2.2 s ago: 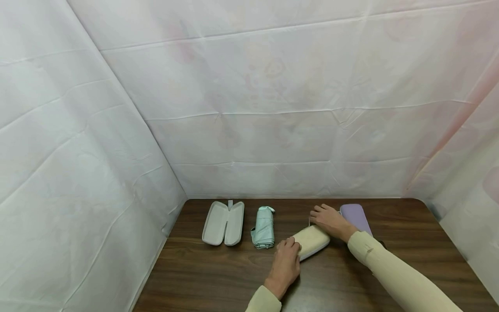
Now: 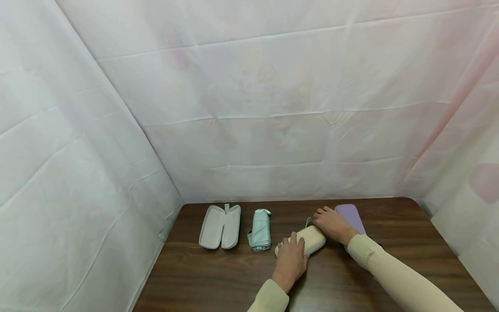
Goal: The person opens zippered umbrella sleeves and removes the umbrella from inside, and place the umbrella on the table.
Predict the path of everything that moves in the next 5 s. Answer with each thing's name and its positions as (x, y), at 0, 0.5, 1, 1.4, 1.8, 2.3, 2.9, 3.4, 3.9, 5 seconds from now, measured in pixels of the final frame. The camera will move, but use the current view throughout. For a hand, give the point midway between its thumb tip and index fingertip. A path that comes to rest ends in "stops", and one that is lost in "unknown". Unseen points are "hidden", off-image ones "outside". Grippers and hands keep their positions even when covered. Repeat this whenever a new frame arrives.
right hand: (317, 226) (316, 225) (317, 225) (320, 226) (323, 228) (328, 231) (333, 237) (333, 241) (331, 245) (321, 254)

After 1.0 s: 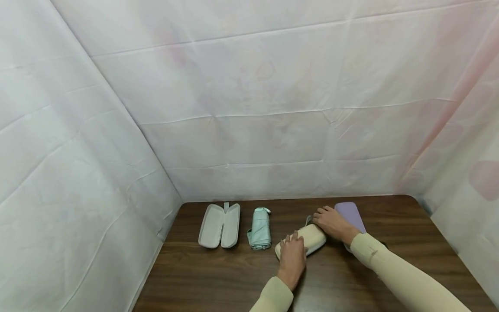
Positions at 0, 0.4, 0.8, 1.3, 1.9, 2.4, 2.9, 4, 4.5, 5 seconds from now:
right hand: (317, 224) (320, 224) (323, 227) (328, 229) (333, 236) (333, 240) (331, 243) (321, 252) stops

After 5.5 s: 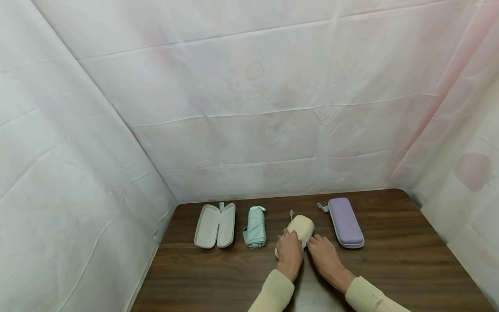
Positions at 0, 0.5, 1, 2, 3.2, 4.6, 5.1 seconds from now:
left hand: (297, 241) (297, 240) (297, 239) (296, 238) (301, 237) (307, 248) (307, 248)
right hand: (311, 250) (308, 253) (307, 256) (306, 263) (312, 265) (320, 262) (319, 265)

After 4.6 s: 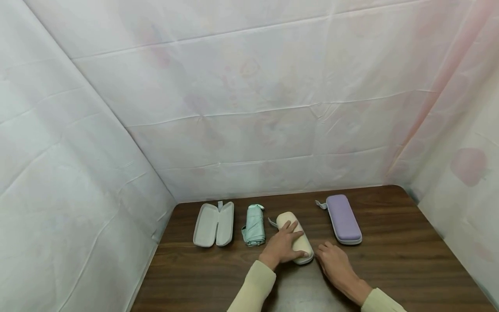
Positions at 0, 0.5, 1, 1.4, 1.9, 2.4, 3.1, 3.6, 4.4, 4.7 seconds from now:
right hand: (318, 259) (318, 262) (317, 266) (315, 268) (312, 271) (316, 268) (324, 261) (326, 261) (325, 265) (326, 266)

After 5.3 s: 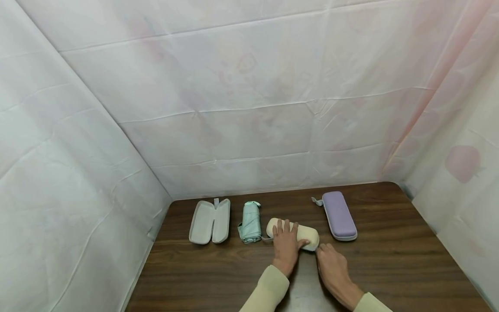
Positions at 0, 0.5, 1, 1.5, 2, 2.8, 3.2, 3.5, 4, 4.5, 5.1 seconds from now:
right hand: (321, 260) (321, 259) (318, 258) (317, 256) (318, 252) (321, 250) (321, 250) (319, 251) (315, 253) (312, 253) (310, 254)

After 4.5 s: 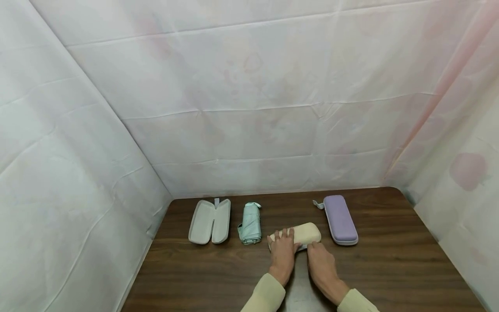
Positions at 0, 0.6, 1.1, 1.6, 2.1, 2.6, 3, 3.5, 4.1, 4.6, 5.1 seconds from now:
right hand: (312, 257) (310, 257) (309, 256) (308, 256) (304, 256) (301, 256) (303, 259) (303, 261) (301, 262) stops

